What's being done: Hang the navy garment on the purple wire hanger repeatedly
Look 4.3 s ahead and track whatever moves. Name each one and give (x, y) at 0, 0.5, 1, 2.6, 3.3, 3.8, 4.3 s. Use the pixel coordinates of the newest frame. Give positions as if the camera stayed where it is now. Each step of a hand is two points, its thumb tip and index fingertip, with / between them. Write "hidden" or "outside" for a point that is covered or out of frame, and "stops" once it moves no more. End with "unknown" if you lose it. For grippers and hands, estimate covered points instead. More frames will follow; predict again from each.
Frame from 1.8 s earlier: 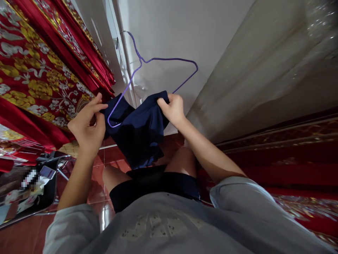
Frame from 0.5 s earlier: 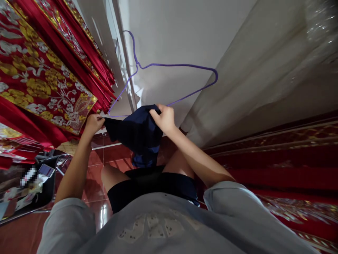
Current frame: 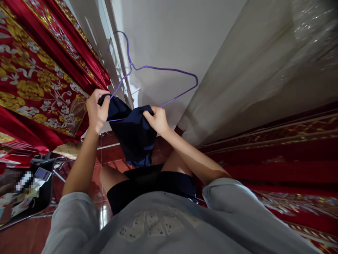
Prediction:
navy garment: (133, 134) (136, 134) (129, 132) (146, 116) (145, 116) (118, 150) (129, 114)
purple wire hanger: (144, 87) (145, 83) (145, 87) (131, 86) (123, 89) (104, 132) (102, 72)
left hand: (108, 97)/(110, 95) (99, 112)/(96, 110) (90, 107)/(92, 107) (101, 91)/(104, 93) (96, 86)/(107, 87) (107, 132)/(105, 138) (103, 114)/(101, 102)
right hand: (145, 111)/(150, 117) (151, 106)/(154, 112) (147, 109)/(152, 115) unknown

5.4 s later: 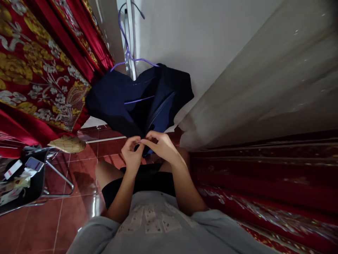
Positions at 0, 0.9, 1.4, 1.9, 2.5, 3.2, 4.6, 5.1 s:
navy garment: (142, 104) (135, 109) (142, 115) (141, 110) (142, 147) (140, 136) (154, 117) (145, 116)
left hand: (144, 141)/(138, 137) (142, 126)/(139, 119) (136, 80)/(136, 85) (90, 115)/(97, 120) (134, 129)/(139, 124) (101, 148)/(106, 149) (90, 87)/(90, 84) (91, 78)/(96, 87)
right hand: (142, 140)/(146, 143) (138, 66)/(140, 86) (139, 97)/(143, 106) (139, 128)/(142, 134) (141, 133)/(135, 133) (148, 99)/(157, 108) unknown

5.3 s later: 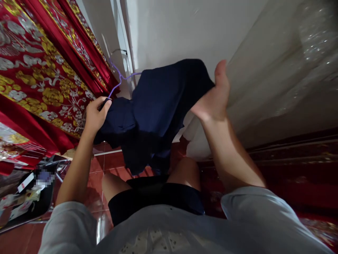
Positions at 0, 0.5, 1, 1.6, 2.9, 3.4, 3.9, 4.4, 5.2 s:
navy garment: (151, 113) (147, 160) (135, 126) (137, 126) (150, 119) (148, 119) (145, 121) (145, 120) (142, 157)
purple wire hanger: (128, 89) (130, 142) (148, 94) (139, 98) stops
left hand: (109, 102)/(111, 104) (137, 124)/(134, 133) (96, 123)/(114, 115) (123, 146)/(121, 145) (143, 147)/(144, 148) (145, 143)/(146, 139) (132, 108)/(134, 109) (111, 133)/(111, 135) (133, 145)/(137, 147)
right hand: (224, 63)/(175, 83) (142, 136)/(143, 111) (166, 102)/(177, 85) (152, 123)/(160, 116) (142, 144)/(142, 148) (133, 96)/(132, 110) (138, 116)/(142, 122) (139, 144)/(143, 147) (138, 140)/(132, 141)

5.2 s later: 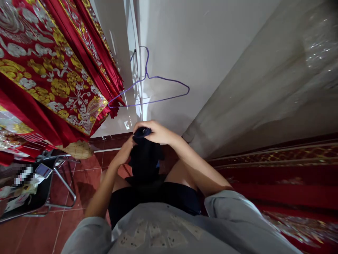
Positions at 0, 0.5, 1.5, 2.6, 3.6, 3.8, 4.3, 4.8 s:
navy garment: (144, 154) (137, 144) (145, 141) (150, 126) (129, 147) (120, 143) (141, 114) (154, 123)
purple wire hanger: (148, 89) (148, 89) (167, 92) (142, 94) (117, 126) (103, 117) (129, 67) (141, 97)
left hand: (136, 142)/(138, 144) (110, 147)/(110, 147) (124, 108)/(128, 97) (118, 94)/(113, 95) (118, 122)/(122, 122) (109, 109)/(107, 113) (131, 92)/(134, 78) (136, 126)/(136, 118)
right hand: (141, 136)/(135, 137) (140, 112)/(143, 114) (161, 120)/(160, 117) (194, 83)/(180, 100) (163, 127)/(159, 113) (157, 115)/(152, 116) (191, 71)/(175, 83) (199, 101)/(192, 104)

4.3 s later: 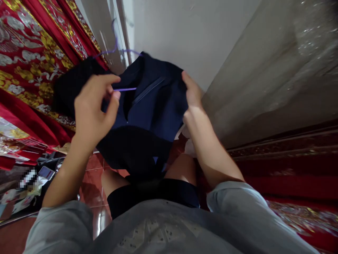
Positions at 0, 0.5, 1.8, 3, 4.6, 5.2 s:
navy garment: (135, 113) (148, 121) (142, 117) (139, 120) (140, 116) (139, 144)
purple wire hanger: (119, 68) (133, 96) (128, 94) stops
left hand: (117, 93)/(120, 79) (130, 125)/(130, 117) (143, 144)/(145, 145) (134, 94)/(136, 99) (105, 118)/(107, 126) (135, 122)/(138, 118)
right hand: (179, 67)/(166, 80) (191, 97)/(185, 100) (141, 132)/(146, 140) (136, 89)/(139, 106) (138, 129)/(141, 131) (132, 130)/(133, 132)

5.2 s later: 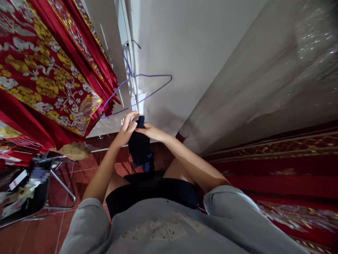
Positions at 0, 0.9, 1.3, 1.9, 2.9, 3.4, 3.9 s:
navy garment: (140, 145) (144, 132) (149, 132) (150, 121) (155, 118) (145, 126) (153, 121)
purple wire hanger: (135, 90) (149, 91) (152, 92) (140, 90) (135, 90) (131, 91) (136, 91)
left hand: (137, 122)/(140, 118) (108, 120)/(105, 126) (117, 128)/(110, 134) (121, 97)/(120, 91) (113, 99)/(111, 96) (113, 91)/(114, 92) (112, 99)/(112, 97)
right hand: (133, 130)/(134, 132) (156, 110)/(163, 112) (160, 109)/(167, 111) (178, 97)/(190, 76) unknown

